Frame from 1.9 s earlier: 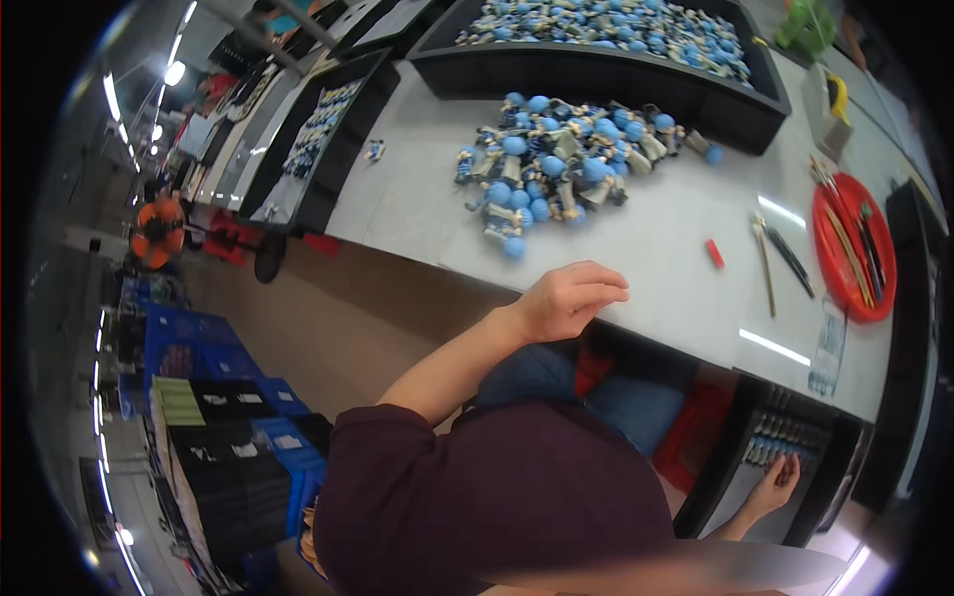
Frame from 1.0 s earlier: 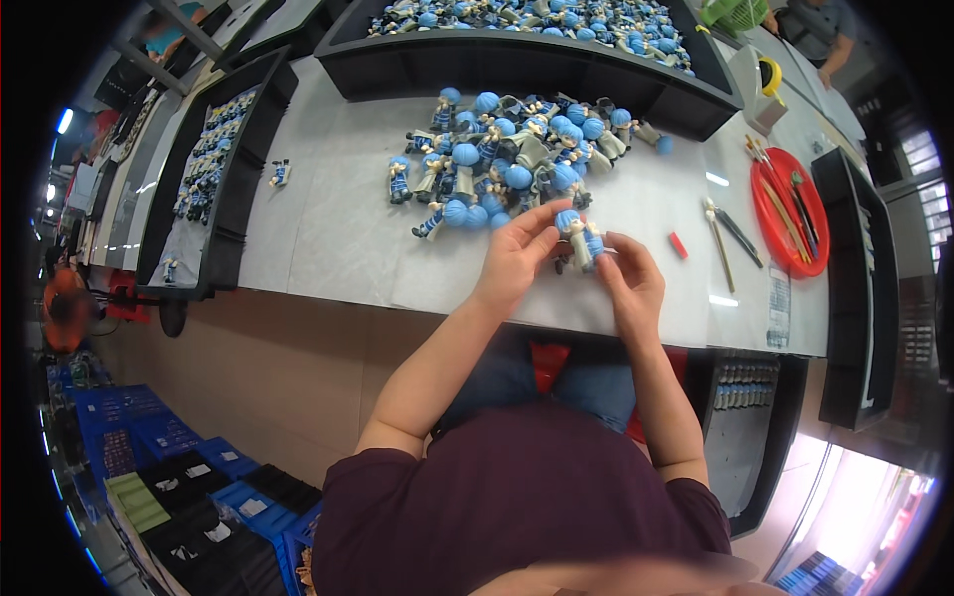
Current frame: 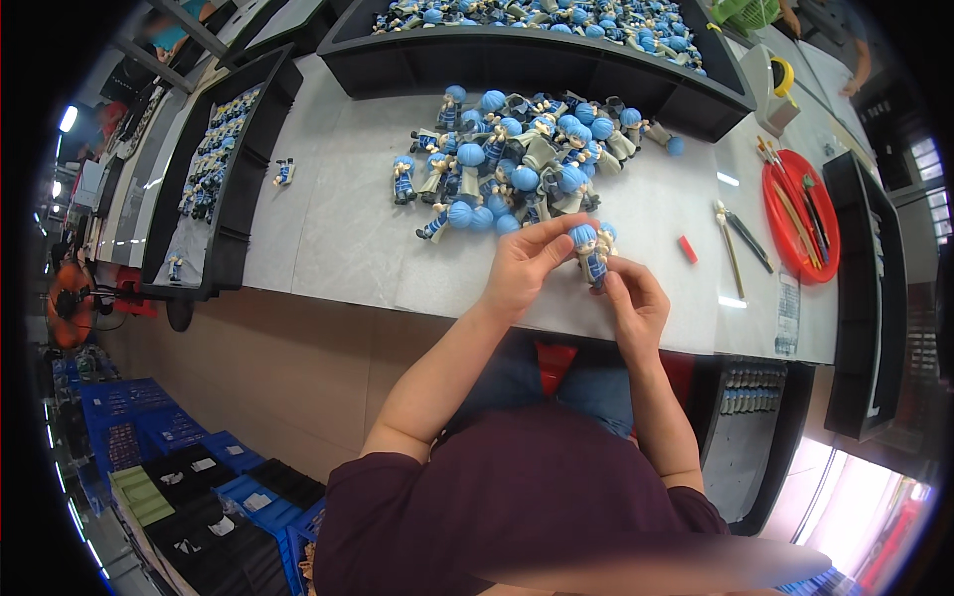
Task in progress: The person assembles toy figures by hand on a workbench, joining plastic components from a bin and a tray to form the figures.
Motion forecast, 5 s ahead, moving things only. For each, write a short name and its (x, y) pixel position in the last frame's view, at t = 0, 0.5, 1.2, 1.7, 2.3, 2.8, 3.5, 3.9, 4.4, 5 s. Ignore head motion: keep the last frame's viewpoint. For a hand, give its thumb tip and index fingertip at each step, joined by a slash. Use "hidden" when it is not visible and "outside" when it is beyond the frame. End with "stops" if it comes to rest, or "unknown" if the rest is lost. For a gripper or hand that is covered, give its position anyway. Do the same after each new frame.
blue-haired toy figure with grey cape: (590, 255) (592, 257) (595, 258) (590, 259) (593, 257) (592, 255) (781, 411) (698, 434) (690, 424) hidden
left hand: (570, 239)/(585, 217) (568, 234)/(590, 218) (569, 235)/(587, 221) (571, 241)/(583, 218) (578, 259)/(586, 206) (575, 260)/(582, 209) (550, 271)/(566, 252) (530, 262)/(545, 249) (539, 264)/(552, 249) (561, 270)/(572, 261)
right hand: (611, 278)/(607, 262) (609, 286)/(609, 266) (618, 276)/(609, 266) (602, 285)/(627, 250) (600, 287)/(634, 245) (598, 289)/(635, 249) (770, 415)/(782, 415) (692, 441)/(703, 436) (690, 427)/(695, 423) (762, 392)/(770, 383)

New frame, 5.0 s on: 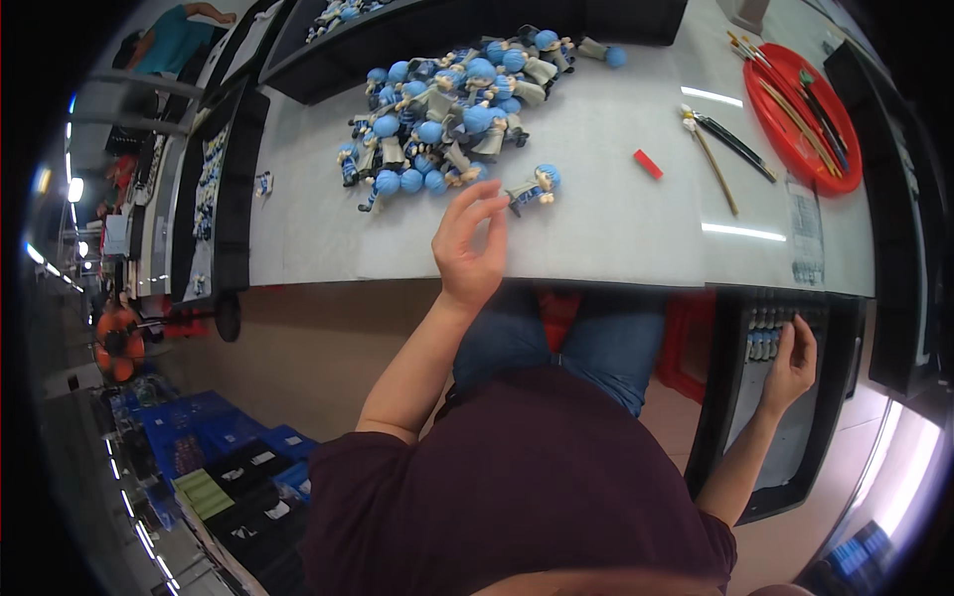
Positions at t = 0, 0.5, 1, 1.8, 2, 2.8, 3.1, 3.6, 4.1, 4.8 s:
blue-haired toy figure with grey cape: (535, 186) (541, 194) (551, 189) (554, 197) (552, 197) (556, 193) (554, 190) (550, 191) (545, 190) (766, 266)
left hand: (499, 213)/(503, 200) (517, 213)/(524, 195) (526, 167)/(549, 158) (537, 178)/(555, 161) (535, 181)/(551, 162) (535, 187)/(543, 163) (536, 185)/(542, 159) (528, 180)/(531, 160) (525, 184)/(527, 153) (514, 199)/(524, 175)
right hand: (787, 331)/(796, 319) (543, 202)/(554, 158) (573, 207)/(573, 185) (570, 222)/(578, 204) (570, 223)/(575, 204) (580, 219)/(585, 195) (575, 221)/(585, 195) (575, 227)/(592, 188) (573, 220)/(589, 184) (757, 283)/(773, 272)

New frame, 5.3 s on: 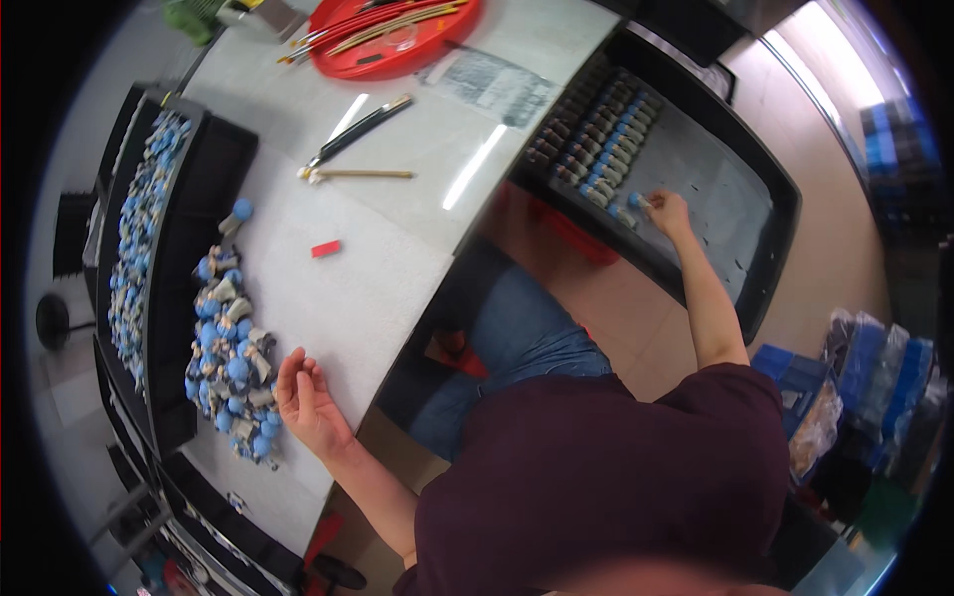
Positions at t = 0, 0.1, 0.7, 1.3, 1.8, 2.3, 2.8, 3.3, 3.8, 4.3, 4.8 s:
blue-haired toy figure with grey cape: (271, 445) (271, 445) (271, 445) (264, 458) (301, 383) (303, 382) (298, 392) (301, 396) (295, 397) stops
left hand: (301, 374)/(290, 357) (303, 379)/(293, 363) (323, 352)/(315, 338) (269, 447)/(249, 454) (287, 391)/(270, 369) (294, 386)/(280, 361) (289, 391)/(277, 368) (295, 384)/(283, 362) (293, 385)/(281, 363) (295, 385)/(286, 364) (298, 387)/(287, 381)
right hand: (648, 208)/(651, 199) (638, 204)/(641, 196) (650, 192)/(652, 181) (428, 261)/(416, 244) (320, 370)/(310, 360) (324, 369)/(315, 360) (323, 368)/(315, 364) (329, 382)/(318, 368) (324, 377)/(315, 363) (333, 386)/(312, 359) (339, 373)/(306, 342)

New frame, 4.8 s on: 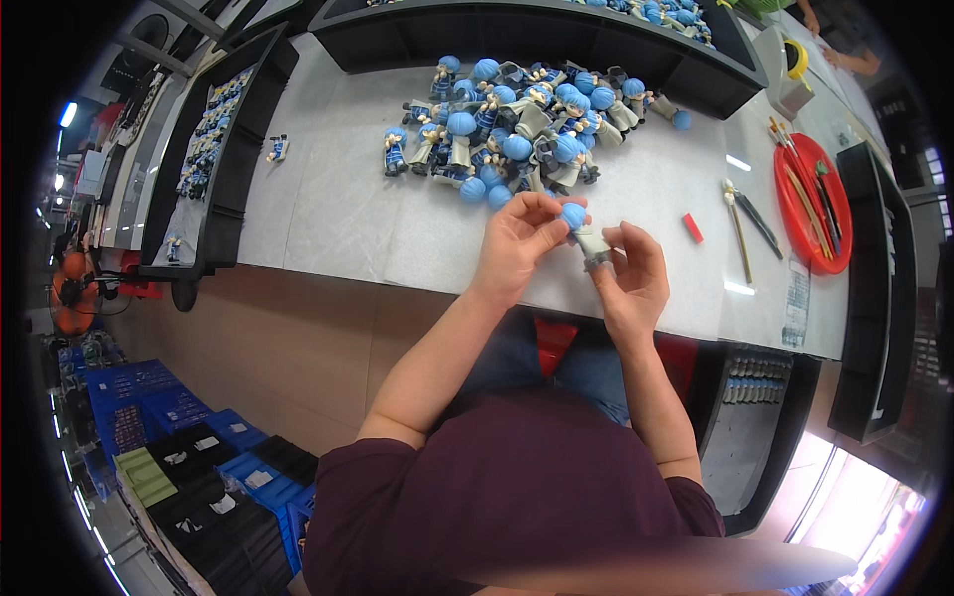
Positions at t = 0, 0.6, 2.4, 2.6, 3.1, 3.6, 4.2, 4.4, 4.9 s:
blue-haired toy figure with grey cape: (586, 235) (585, 240) hidden hidden hidden (725, 413) stops
blue-haired toy figure with grey cape: (394, 150) (394, 150) (394, 150) (394, 150) (392, 149) (625, 226) (623, 238) (625, 245) (622, 237)
left hand: (561, 223)/(563, 207) (558, 238)/(563, 211) (577, 269)/(593, 253) (439, 166)/(438, 152) (403, 158)/(385, 132) (609, 215)/(617, 189) (610, 220)/(624, 199) (612, 226)/(628, 207) (609, 215)/(624, 200)
right hand: (592, 265)/(621, 226) (595, 261)/(598, 233) (742, 405)/(758, 406) (786, 385)/(804, 383) (658, 262)/(669, 242) (636, 255)/(641, 233) (649, 252)/(642, 237) (647, 253)/(637, 244) (648, 256)/(641, 245)

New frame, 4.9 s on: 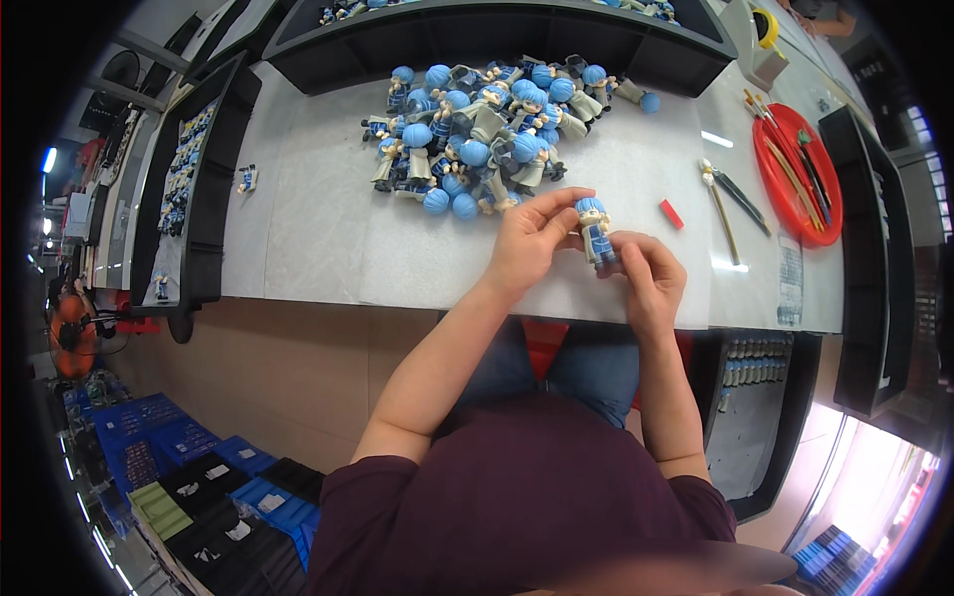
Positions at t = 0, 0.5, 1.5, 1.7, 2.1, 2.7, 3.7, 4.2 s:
right hand: (623, 249)/(615, 238) (614, 260)/(616, 240) (600, 265)/(618, 234) (605, 259)/(620, 231) (613, 254)/(626, 222) (612, 253)/(634, 216) (614, 253)/(638, 218) (606, 266)/(634, 222)

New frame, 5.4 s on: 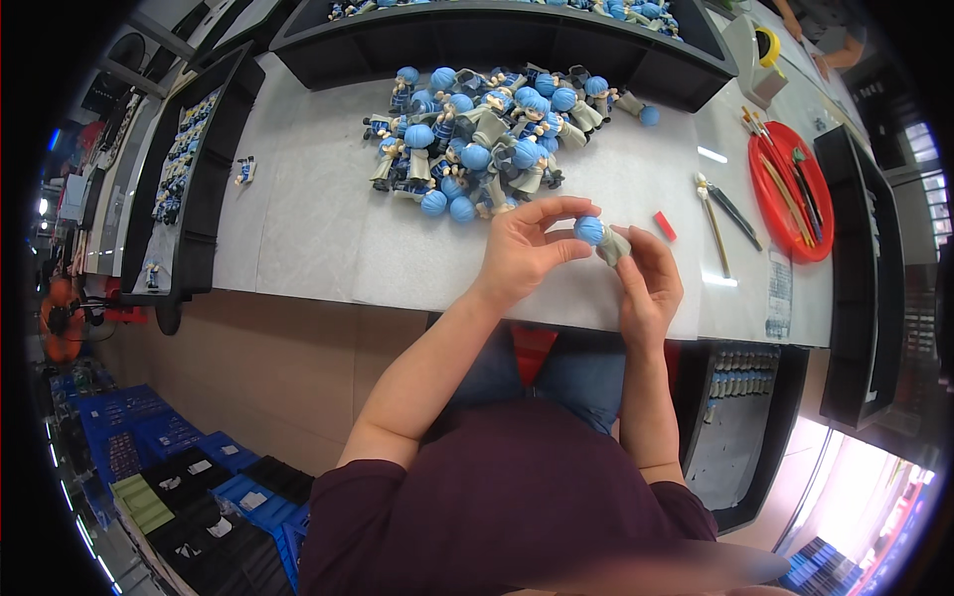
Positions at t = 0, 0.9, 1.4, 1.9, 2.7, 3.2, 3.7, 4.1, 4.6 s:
blue-haired toy figure with grey cape: (602, 238) (599, 252) (730, 414) (703, 406) (708, 412) (715, 421) stops
blue-haired toy figure with grey cape: (419, 153) (419, 153) (419, 153) (419, 153) (419, 153) (413, 151) (557, 228) (575, 237) (575, 240)
left hand: (586, 249)/(589, 204) (578, 259)/(593, 221) (566, 255)/(579, 222) (560, 252)/(575, 224) (507, 186)/(505, 169) (429, 138)/(405, 126) (530, 211)/(549, 184) (557, 221)/(567, 197) (555, 224)/(565, 204)
right hand: (624, 260)/(633, 230) (633, 277)/(649, 258) (732, 416)/(740, 417) (709, 406)/(712, 407) (692, 307)/(701, 291) (553, 255)/(554, 236) (584, 246)/(569, 228) (602, 254)/(589, 236) (606, 253)/(589, 238)

